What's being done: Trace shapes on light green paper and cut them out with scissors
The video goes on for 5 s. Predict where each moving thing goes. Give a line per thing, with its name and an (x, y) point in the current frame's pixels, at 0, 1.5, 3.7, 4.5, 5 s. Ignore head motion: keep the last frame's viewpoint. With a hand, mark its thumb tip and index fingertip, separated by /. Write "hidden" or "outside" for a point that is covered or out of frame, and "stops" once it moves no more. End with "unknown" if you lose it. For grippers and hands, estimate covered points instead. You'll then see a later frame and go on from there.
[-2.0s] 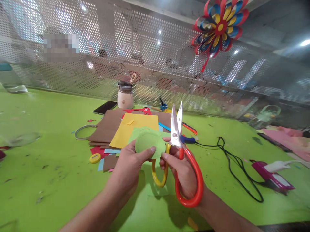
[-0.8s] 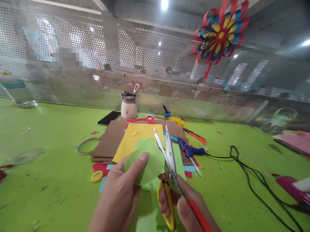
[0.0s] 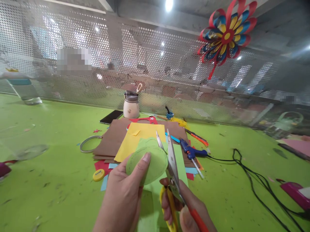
red and yellow handled scissors: (175, 187) hidden (184, 172) (179, 195) (186, 185)
light green paper circle: (147, 165) (145, 164) (152, 166) (169, 176) (170, 180)
left hand: (159, 159)/(157, 151) (154, 154)/(154, 145) (157, 163)/(157, 166) (170, 182)/(171, 168) (173, 185)/(170, 159)

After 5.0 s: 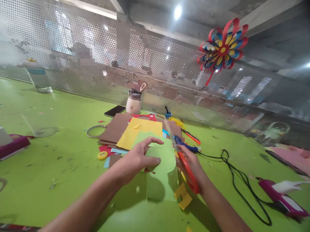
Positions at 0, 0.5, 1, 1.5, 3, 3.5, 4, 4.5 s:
red and yellow handled scissors: (175, 169) (183, 155) (190, 155) (188, 158) (187, 158) (183, 159) (178, 161) (178, 162)
light green paper circle: (161, 159) (163, 171) (168, 157) (165, 157) (166, 157) (157, 148) (153, 143) (155, 145)
left hand: (163, 161)/(164, 145) (161, 168)/(167, 145) (170, 155)/(173, 157) (167, 152)/(167, 158) (170, 154)/(165, 155) (163, 147)/(163, 143) (157, 143)/(158, 139) (157, 142)/(158, 139)

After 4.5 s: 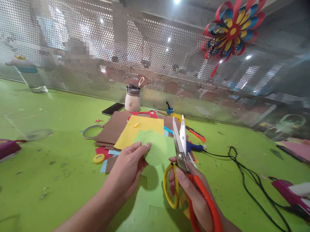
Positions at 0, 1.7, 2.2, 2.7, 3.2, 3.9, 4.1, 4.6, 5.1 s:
red and yellow handled scissors: (182, 168) (168, 179) (176, 171) (185, 162) (193, 154) (193, 151) (193, 152) (195, 154) (185, 164)
light green paper circle: (155, 148) (134, 134) (134, 135) (140, 137) (165, 163) (170, 163) (170, 165) (170, 165) (152, 143)
left hand: (156, 145)/(158, 141) (140, 133)/(139, 125) (140, 133)/(139, 125) (146, 136)/(146, 131) (173, 161)/(173, 159) (165, 161)/(165, 147) (163, 154)/(162, 145) (169, 162)/(166, 155) (150, 144)/(151, 133)
right hand: (178, 169)/(172, 161) (181, 185)/(157, 179) unknown

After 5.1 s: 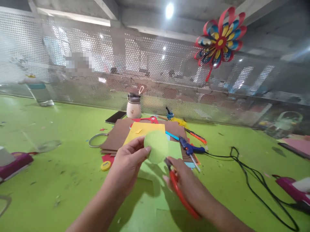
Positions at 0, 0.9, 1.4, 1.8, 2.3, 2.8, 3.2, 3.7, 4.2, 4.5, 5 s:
red and yellow handled scissors: (188, 164) (172, 185) stops
light green paper circle: (156, 146) (179, 162) (180, 162) (179, 170) (172, 166) (173, 166) (175, 172) (176, 174) (175, 174) (175, 171) (175, 168)
left hand: (154, 147)/(154, 137) (173, 164)/(170, 158) (168, 153)/(174, 163) (177, 164)/(173, 166) (174, 161)/(170, 163) (179, 162)/(174, 167) (178, 169)/(175, 175) (181, 169)/(175, 176) (180, 169)/(173, 178) (181, 166)/(176, 172) (180, 167)/(177, 173)

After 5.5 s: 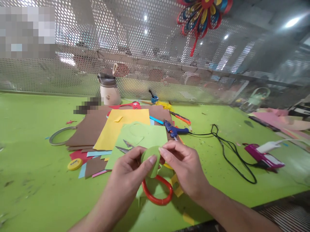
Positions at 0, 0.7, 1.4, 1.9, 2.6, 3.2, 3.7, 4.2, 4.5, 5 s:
red and yellow handled scissors: (153, 179) (153, 179) (138, 164) (144, 166) (145, 163) (146, 171) (145, 172) (145, 175) (145, 175) (147, 178)
light green paper circle: (151, 160) (147, 157) (90, 156) (85, 147) (82, 133) (97, 136) stops
left hand: (160, 158)/(156, 160) (157, 155)/(151, 159) (103, 157)/(106, 163) (98, 148)/(101, 152) (93, 133)/(97, 139) (111, 137)/(117, 137) (111, 137)/(117, 138) (109, 139)/(117, 140) (110, 138)/(116, 140) (109, 139)/(113, 142)
right hand: (160, 151)/(159, 156) (161, 147)/(158, 151) (162, 185)/(141, 164) (154, 174)/(148, 164) (143, 178)/(143, 165) (150, 200)/(141, 168) (149, 195)/(142, 170) (144, 197)/(141, 171) (141, 202)/(140, 172) (132, 205)/(140, 183)

